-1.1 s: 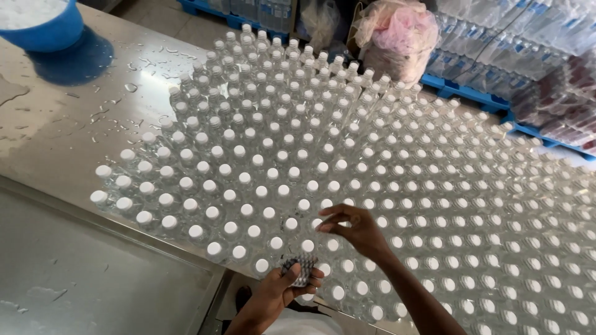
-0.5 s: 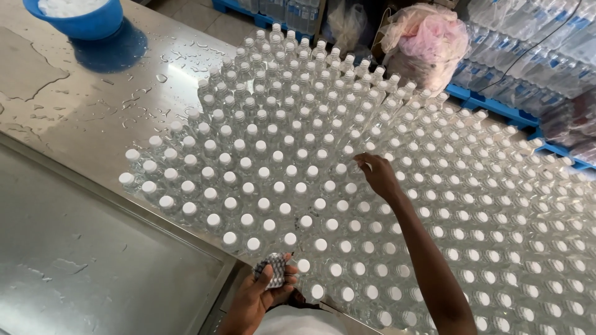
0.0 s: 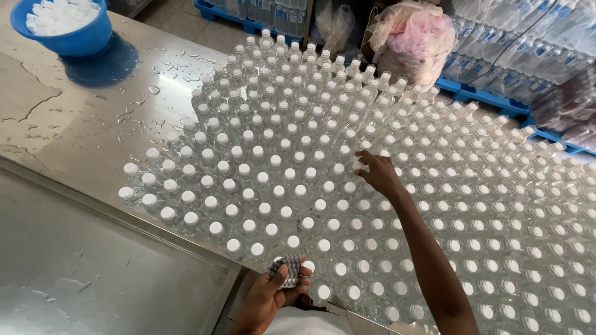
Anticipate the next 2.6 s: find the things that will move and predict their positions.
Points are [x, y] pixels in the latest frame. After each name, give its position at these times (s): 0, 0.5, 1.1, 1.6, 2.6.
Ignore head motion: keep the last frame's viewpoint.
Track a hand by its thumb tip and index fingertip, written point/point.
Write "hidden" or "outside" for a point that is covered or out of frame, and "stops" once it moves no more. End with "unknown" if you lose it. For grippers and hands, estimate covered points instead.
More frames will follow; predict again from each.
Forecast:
bundle of black-and-white patterned cap seals: [286, 271] [292, 268] [323, 275] [312, 267] [284, 270]
left hand: [283, 266]/[301, 261] [291, 262]/[309, 259] [328, 268]/[344, 278] [313, 260]/[330, 267] [282, 265]/[299, 259]
right hand: [355, 173]/[356, 156] [349, 197]/[347, 175] [332, 281]/[333, 269] [322, 271]/[322, 252] [351, 179]/[346, 175]

